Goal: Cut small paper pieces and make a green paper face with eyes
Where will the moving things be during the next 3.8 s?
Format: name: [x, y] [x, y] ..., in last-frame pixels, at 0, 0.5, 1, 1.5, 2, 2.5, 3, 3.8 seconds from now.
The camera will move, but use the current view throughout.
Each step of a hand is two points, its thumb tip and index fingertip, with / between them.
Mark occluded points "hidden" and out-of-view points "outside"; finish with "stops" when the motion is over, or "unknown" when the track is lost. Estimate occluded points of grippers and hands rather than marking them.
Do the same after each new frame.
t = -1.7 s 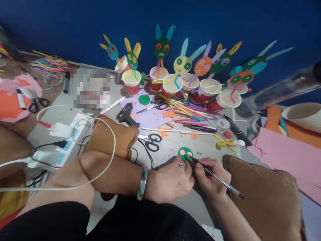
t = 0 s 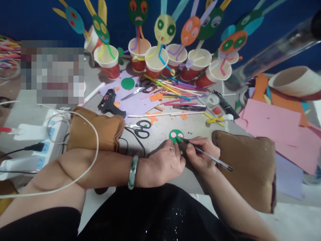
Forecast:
black ballpoint pen with clear barrel: [206, 154] [202, 154] stops
right hand: [188, 142]/[189, 143] [183, 143]/[185, 143] [183, 144]/[183, 143] [182, 144]/[183, 144] [182, 144]/[182, 144] [182, 145]/[182, 145] [182, 145]/[183, 145] [184, 143]/[184, 143]

